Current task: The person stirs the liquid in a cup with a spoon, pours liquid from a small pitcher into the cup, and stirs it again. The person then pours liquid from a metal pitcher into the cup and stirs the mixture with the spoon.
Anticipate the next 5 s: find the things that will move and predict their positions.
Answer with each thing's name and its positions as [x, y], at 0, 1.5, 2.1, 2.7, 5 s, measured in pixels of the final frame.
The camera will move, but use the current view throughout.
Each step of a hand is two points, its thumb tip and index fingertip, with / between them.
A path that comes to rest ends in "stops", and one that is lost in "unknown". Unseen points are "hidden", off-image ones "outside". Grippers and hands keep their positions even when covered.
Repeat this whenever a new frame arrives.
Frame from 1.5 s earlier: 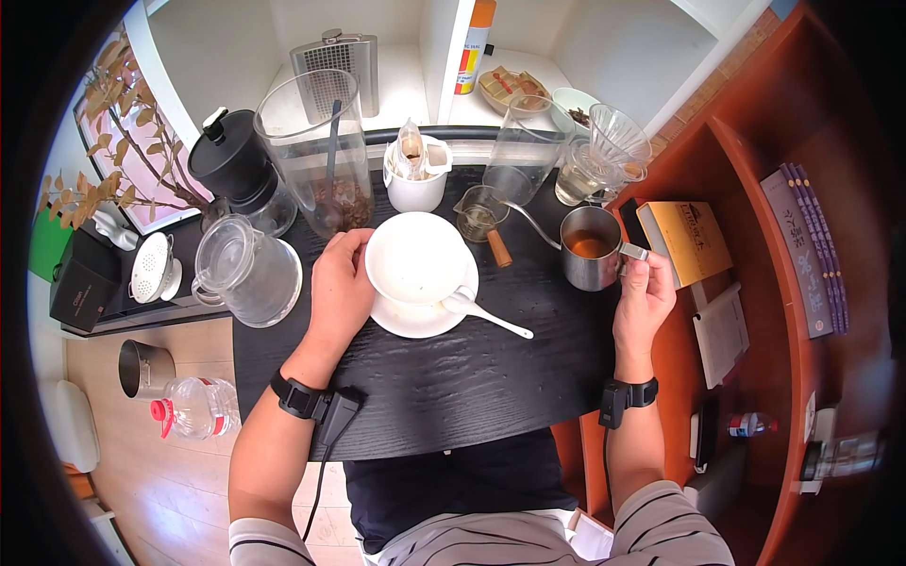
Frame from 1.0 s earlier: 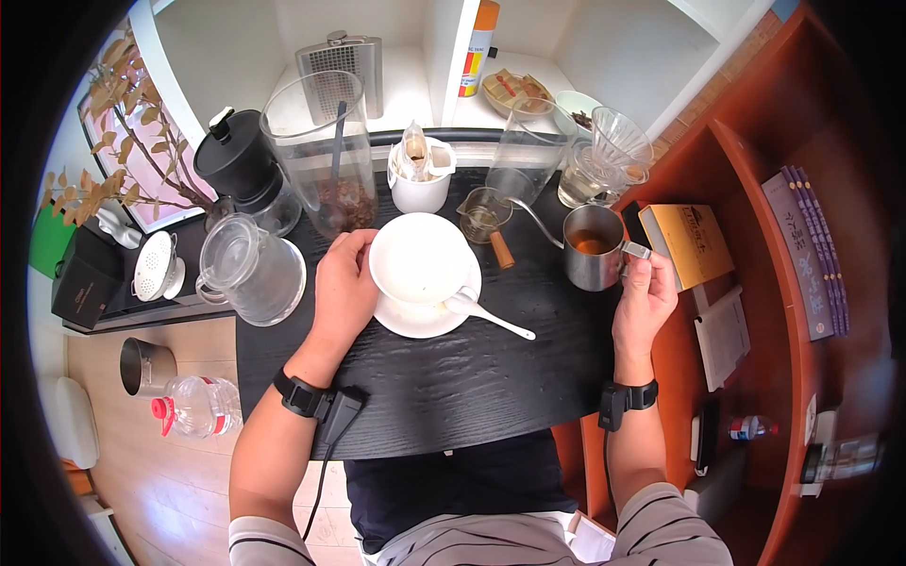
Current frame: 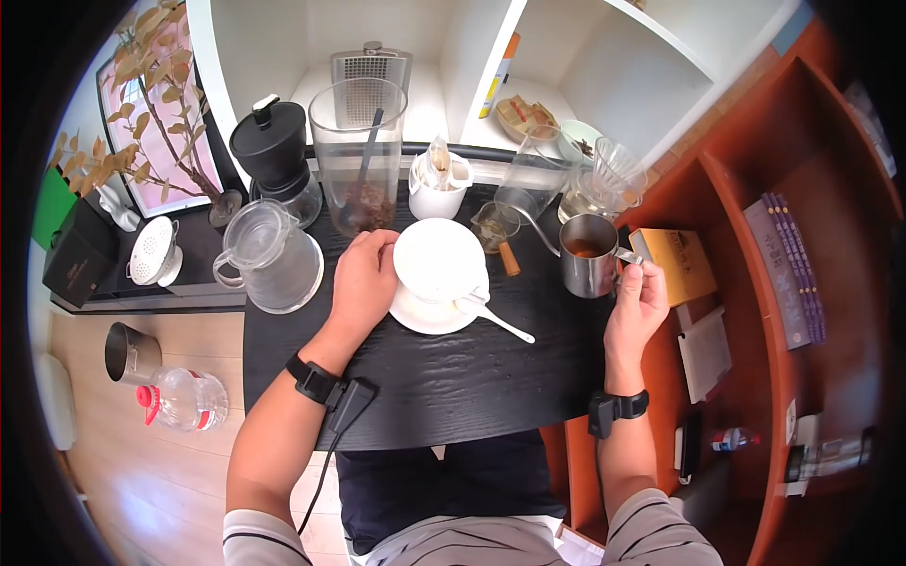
metal gooseneck pitcher: [589, 256] [592, 266] [610, 275] [615, 260] [620, 251]
right hand: [628, 264]/[624, 262] [642, 275]/[633, 271] [654, 284]/[649, 281] [660, 270]/[654, 268] [670, 262]/[664, 259]

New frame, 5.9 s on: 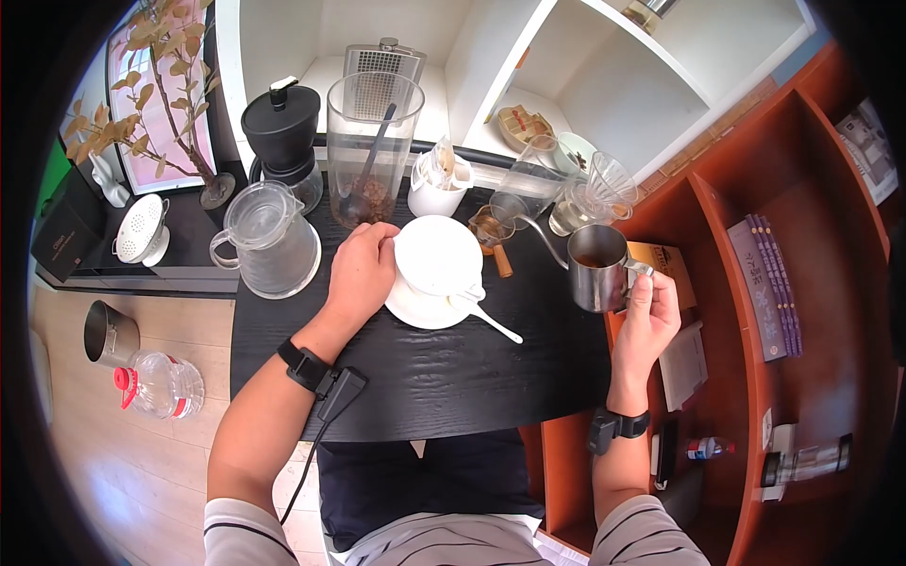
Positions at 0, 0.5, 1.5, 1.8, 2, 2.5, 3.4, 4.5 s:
metal gooseneck pitcher: [597, 267] [587, 273] [613, 262] [594, 268] [595, 267] [580, 286] [567, 290] [562, 255]
right hand: [639, 274]/[633, 274] [626, 276]/[620, 277] [662, 274]/[653, 273] [643, 281]/[630, 285] [647, 285]/[631, 292] [633, 306]/[612, 322] [603, 310]/[587, 314] [608, 264]/[612, 256]

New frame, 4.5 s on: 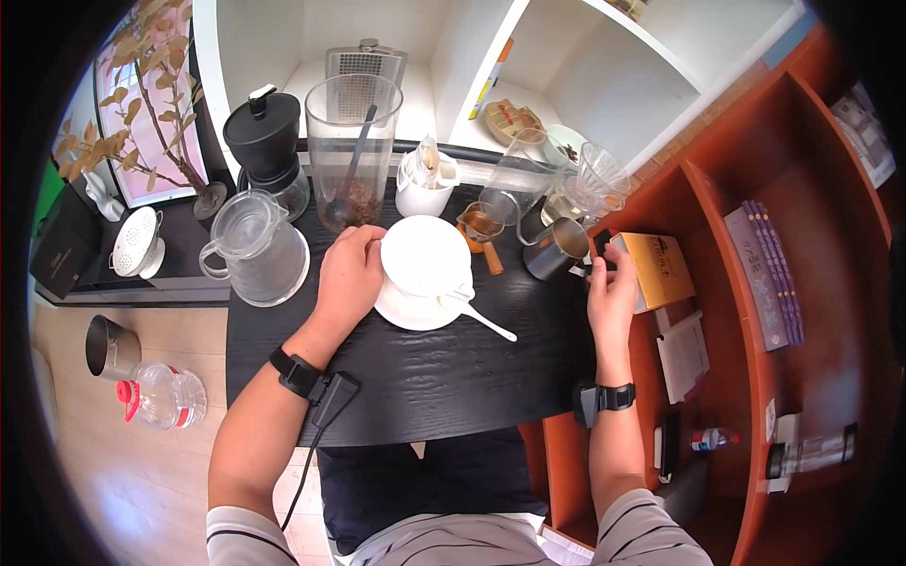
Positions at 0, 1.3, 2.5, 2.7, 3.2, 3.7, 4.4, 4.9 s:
metal gooseneck pitcher: [555, 249] [578, 234] stops
small glass pitcher with wooden handle: [480, 225] [481, 228] [481, 227] [480, 228] [480, 229] [487, 219] [487, 173] [475, 188]
right hand: [602, 257]/[606, 249] [492, 261]/[510, 250] [495, 262]/[506, 274] [494, 256]/[491, 275] [498, 255]/[484, 266] [509, 245]/[494, 258] [521, 194]/[500, 210] [506, 214]/[491, 229]

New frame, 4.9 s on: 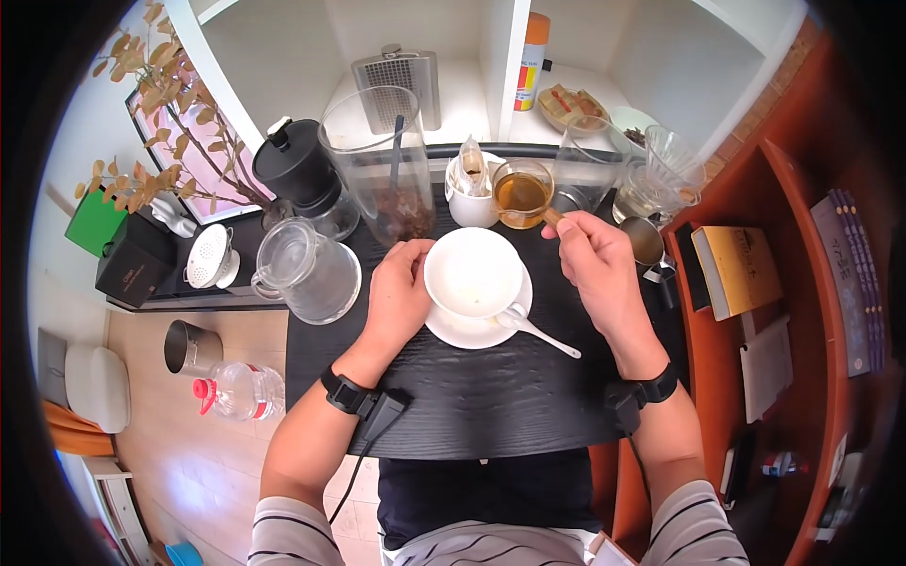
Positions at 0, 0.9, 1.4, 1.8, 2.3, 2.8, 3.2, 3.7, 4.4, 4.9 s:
small glass pitcher with wooden handle: [522, 194] [516, 196] [515, 197] [516, 197] [516, 195] [518, 192] [521, 191] [520, 191] [500, 193] [496, 203]
right hand: [557, 222]/[543, 239] [555, 231]/[546, 239] [553, 234]/[544, 233] [552, 234]/[544, 231] [552, 234]/[544, 228] [554, 233]/[547, 228] [555, 231]/[548, 230] [555, 230]/[549, 230] [533, 232]/[531, 228] [528, 244]/[531, 236]

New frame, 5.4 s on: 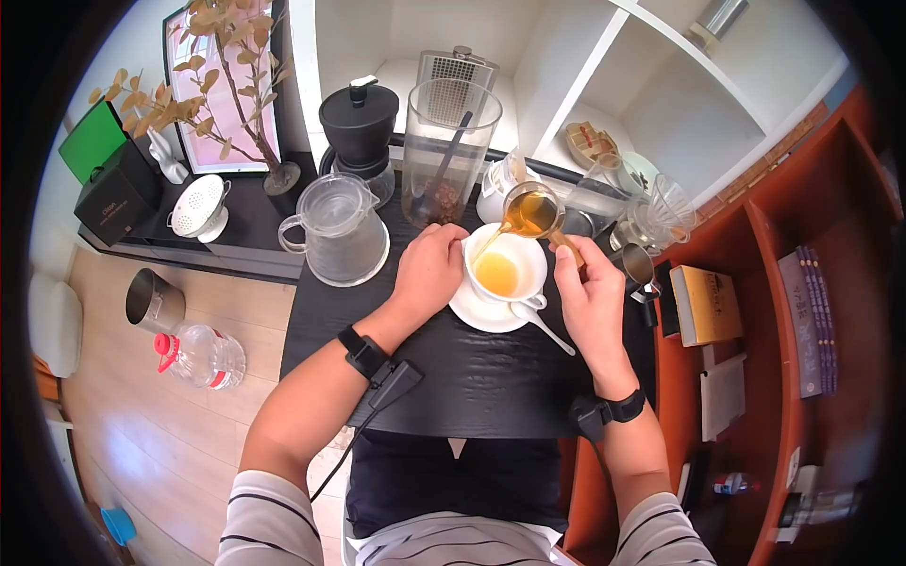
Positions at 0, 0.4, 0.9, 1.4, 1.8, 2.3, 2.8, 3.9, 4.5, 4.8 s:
small glass pitcher with wooden handle: [532, 211] [530, 228] [552, 251] [580, 254] [585, 241] [571, 215] [547, 198] [530, 239] [570, 241] [562, 225]
right hand: [556, 250]/[554, 243] [558, 266]/[554, 259] [577, 290]/[576, 280] [602, 291]/[601, 283] [606, 278]/[606, 269] [594, 251]/[596, 244] [572, 234]/[576, 226] [559, 281]/[562, 265] [594, 281]/[600, 265] [588, 264]/[594, 249]

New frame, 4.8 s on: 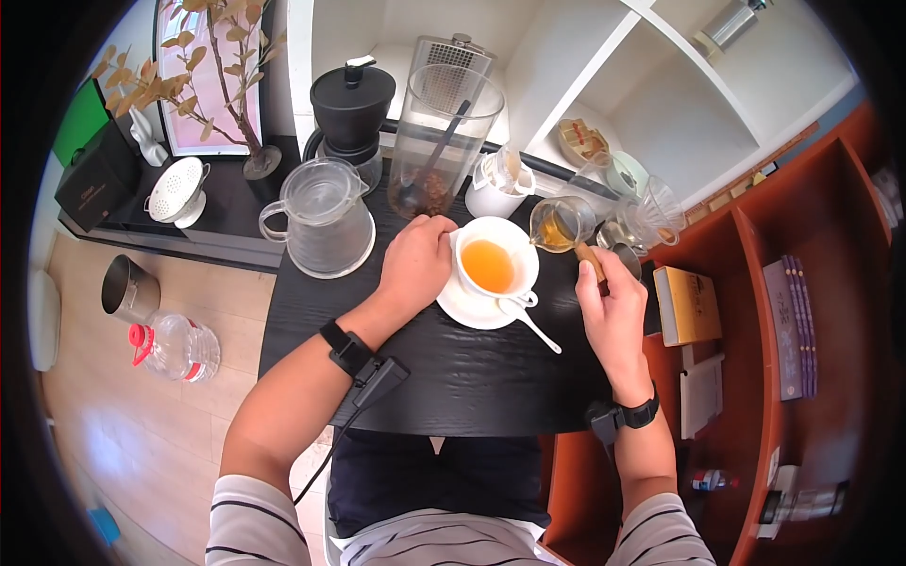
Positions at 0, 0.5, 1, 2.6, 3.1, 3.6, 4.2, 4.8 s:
small glass pitcher with wooden handle: [561, 224] [533, 197] [519, 233] [582, 242] [554, 250] [547, 236] stops
white spoon: [528, 321] [528, 321] [528, 321] [528, 321] [528, 321] [527, 320] [555, 332] [522, 256]
right hand: [582, 264]/[588, 249] [558, 239]/[565, 222] [545, 280]/[553, 260] [595, 287]/[591, 275] [573, 273]/[555, 281] [535, 336]/[549, 322] [558, 340]/[563, 333] [537, 250]/[539, 244]

